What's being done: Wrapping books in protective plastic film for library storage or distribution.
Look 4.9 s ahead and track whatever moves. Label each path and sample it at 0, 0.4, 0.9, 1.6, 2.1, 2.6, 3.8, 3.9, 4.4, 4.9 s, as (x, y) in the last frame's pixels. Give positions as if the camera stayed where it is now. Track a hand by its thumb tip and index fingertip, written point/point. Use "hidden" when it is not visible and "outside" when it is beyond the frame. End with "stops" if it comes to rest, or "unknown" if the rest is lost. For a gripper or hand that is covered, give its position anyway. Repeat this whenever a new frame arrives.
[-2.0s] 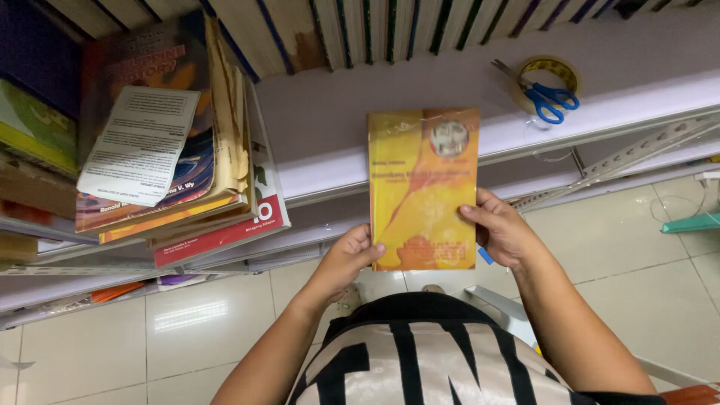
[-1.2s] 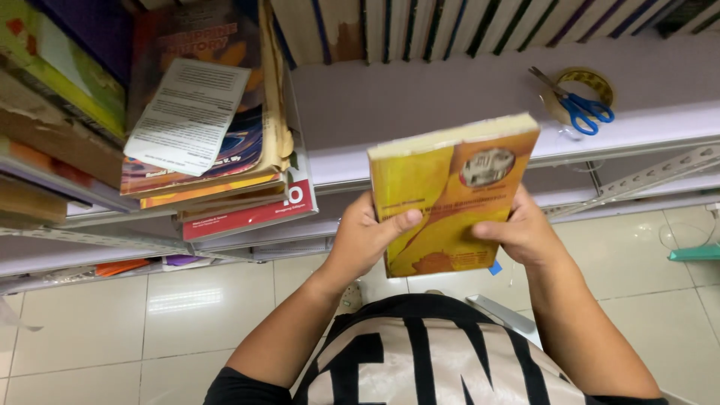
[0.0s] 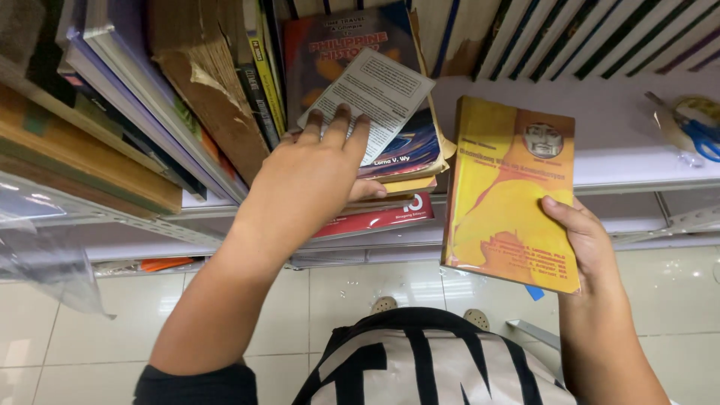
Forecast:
plastic-wrapped yellow book: (512, 194) (542, 196) (702, 197) (573, 167) (522, 174) (512, 201) (397, 192) (403, 193) (393, 183) (303, 198)
yellow and orange paperback: (405, 185) (405, 185) (405, 185) (405, 185) (375, 103) (371, 95) (370, 94) (370, 94) (376, 97) (381, 95)
worn Philippine History book with paper slip: (362, 96) (411, 100) (498, 136) (523, 141) stops
thick brown book with notebooks: hidden hidden (355, 204) hidden hidden hidden (394, 153) (397, 153) (402, 162) (371, 133)
left hand: (380, 193)/(357, 122) (418, 181)/(420, 145) (506, 203)/(514, 176) (379, 197)/(380, 119) (389, 160)/(455, 174) (403, 156)/(444, 143) (402, 157)/(393, 132) (395, 157)/(391, 131) (402, 171)/(393, 157) (410, 189)/(418, 168)
right hand: (547, 203)/(529, 180) (576, 210)/(560, 184) outside (611, 159)/(580, 139) (561, 166)/(527, 155) (547, 188)/(522, 167) (410, 142)/(401, 152) (415, 136)/(402, 137) (371, 140)/(368, 111) (471, 148)/(447, 136)

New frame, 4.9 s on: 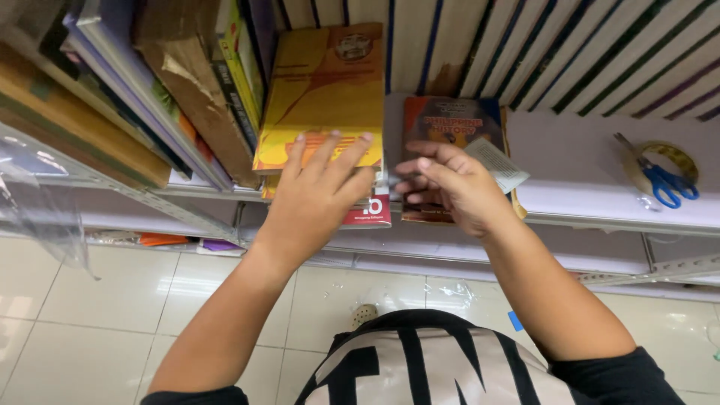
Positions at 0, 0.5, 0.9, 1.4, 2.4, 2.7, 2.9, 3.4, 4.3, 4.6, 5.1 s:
yellow and orange paperback: (324, 99) (412, 144) (637, 193) (562, 186) (560, 180) stops
worn Philippine History book with paper slip: (458, 141) (458, 141) (458, 141) (488, 155) (338, 105) (349, 113) stops
thick brown book with notebooks: (345, 138) (320, 107) (320, 107) (320, 107) hidden hidden hidden hidden hidden hidden hidden
left hand: (357, 189)/(365, 171) (454, 267)/(456, 254) (487, 258)/(514, 244) (474, 222)/(513, 190) (338, 174)/(358, 139) (461, 264)/(480, 225) (482, 267)/(512, 229) (562, 372)/(608, 371) outside outside (542, 361)/(568, 352)
right hand: (424, 161)/(410, 148) (449, 152)/(433, 149) (698, 198)/(672, 177) (603, 181)/(589, 174) (484, 211)/(515, 168) (472, 206)/(501, 165) (498, 225)/(525, 191) outside outside unknown

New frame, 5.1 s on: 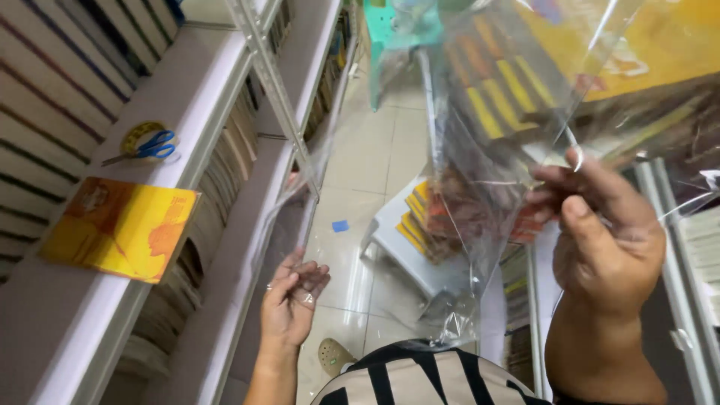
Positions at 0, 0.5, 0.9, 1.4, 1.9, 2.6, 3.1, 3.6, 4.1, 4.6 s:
clear plastic film sheet: (422, 191) (330, 230) (314, 216) (224, 337) (217, 353) (196, 363) (251, 333) (250, 278) (253, 219) (271, 170)
blue-handled scissors: (147, 150) (147, 150) (147, 150) (147, 150) (160, 146) (191, 78) (186, 73) stops
roll of clear tape: (145, 143) (145, 143) (145, 143) (145, 143) (153, 132) (180, 79) stops
left hand: (293, 276)/(296, 248) (259, 332)/(272, 325) (202, 344)/(226, 328) (217, 334)/(232, 315) (223, 354)/(238, 334) (225, 348)/(235, 330) (231, 353)/(234, 337) (232, 284)/(246, 272) (259, 245)/(246, 198) (198, 233)/(103, 192)
right hand: (575, 206)/(582, 167) (369, 132)/(363, 109) (384, 84)/(371, 84) (257, 133)/(253, 102) (182, 149)/(158, 139) (186, 128)/(181, 110) (164, 217)/(167, 195) (242, 278)/(194, 239) (305, 167)/(299, 160) (312, 83)/(331, 58)

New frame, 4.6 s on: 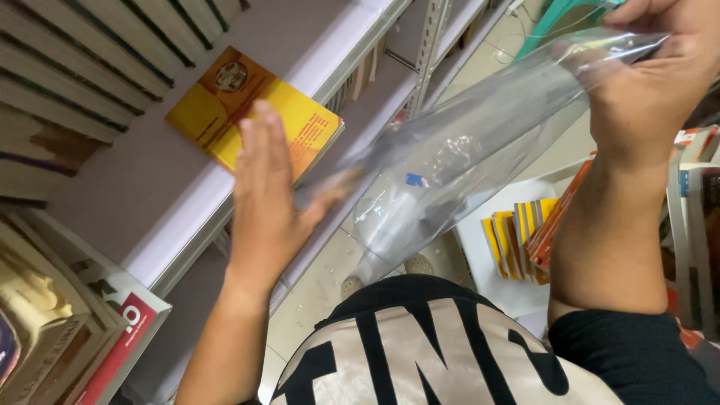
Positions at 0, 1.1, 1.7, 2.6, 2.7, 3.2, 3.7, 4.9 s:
yellow and orange paperback: (254, 118) (254, 118) (254, 118) (401, 236) (428, 269) (494, 347) (465, 394) (460, 342)
clear plastic film sheet: (456, 158) (376, 149) (349, 233) (434, 287) (438, 309) (491, 392) outside (453, 384)
yellow Learning 10 textbook: hidden hidden hidden hidden hidden outside outside (251, 106)
left hand: (335, 187)/(268, 112) (195, 143)/(183, 152) (320, 266)/(329, 253) (374, 266)/(377, 256) (399, 290)/(405, 277) (470, 371)/(474, 363) outside (429, 350)/(433, 341)
right hand: (568, 53)/(625, 27) outside (379, 52)/(385, 66) (488, 251)/(506, 213) (635, 288)/outside outside outside outside

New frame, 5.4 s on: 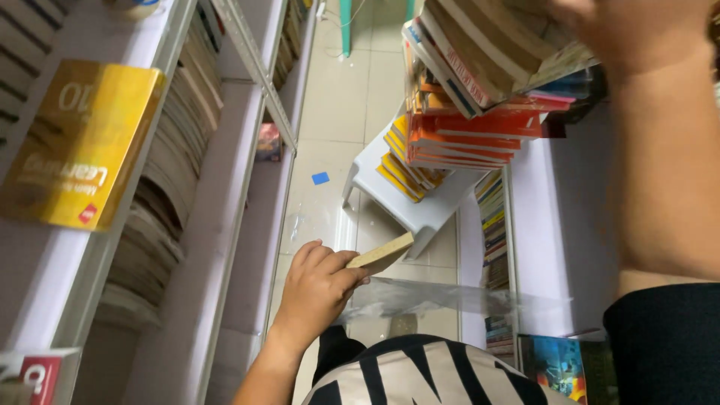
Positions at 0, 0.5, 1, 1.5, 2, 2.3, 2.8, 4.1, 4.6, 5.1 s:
yellow and orange paperback: (379, 255) (321, 268) (284, 227) (294, 226) (278, 246) (274, 239) (358, 262) (354, 299) (364, 301) (346, 312)
clear plastic film sheet: (439, 299) (356, 306) (306, 299) (339, 270) (340, 292) (345, 284) (345, 284) (331, 287) stops
bunch of yellow paperbacks: (432, 131) (405, 240) (384, 323) (393, 295) (397, 286) (415, 286) (415, 294) (400, 300) stops
left hand: (364, 282)/(362, 274) (324, 259)/(322, 258) (280, 211)/(284, 207) (281, 214)/(281, 211) (269, 243)/(268, 240) (261, 240)/(266, 234) (346, 262)/(347, 261) (331, 340)/(309, 339) (321, 329)/(322, 329) (325, 360)/(325, 360)

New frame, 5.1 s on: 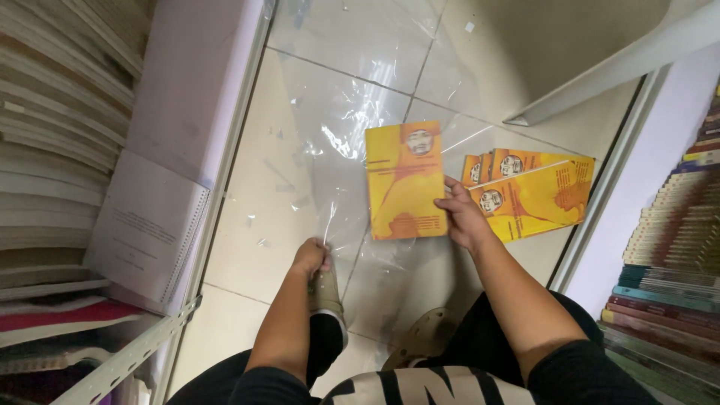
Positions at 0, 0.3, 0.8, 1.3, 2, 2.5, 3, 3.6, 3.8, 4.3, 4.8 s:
yellow and orange paperback: (406, 181) (379, 167) (379, 167) (379, 167) (379, 167) (358, 184) (395, 200) (436, 207) (433, 205) (409, 197) (409, 204)
clear plastic film sheet: (360, 141) (367, 128) (371, 128) (367, 129) (374, 144) (369, 144) (383, 137) (373, 126) (364, 119) (345, 138) (361, 143)
bunch of yellow paperbacks: (529, 194) (525, 189) (525, 181) (523, 177) (545, 164) stops
left hand: (326, 248)/(327, 248) (333, 234)/(319, 229) (336, 213)/(305, 206) (337, 229)/(334, 221) (295, 225)/(293, 218) (356, 233)/(338, 197) (383, 228)/(374, 200) (298, 135)/(293, 142) (292, 124)/(277, 100) (286, 176)/(229, 162) (353, 209)/(336, 169)
right hand: (439, 201)/(440, 178) (494, 205)/(507, 208) (509, 205)/(498, 203) (511, 184)/(493, 186) (462, 206)/(477, 197) (377, 220)/(387, 191) (410, 214)/(420, 201) (447, 224)/(455, 214) (441, 223)/(448, 213) (421, 214)/(426, 203) (437, 214)/(451, 198)

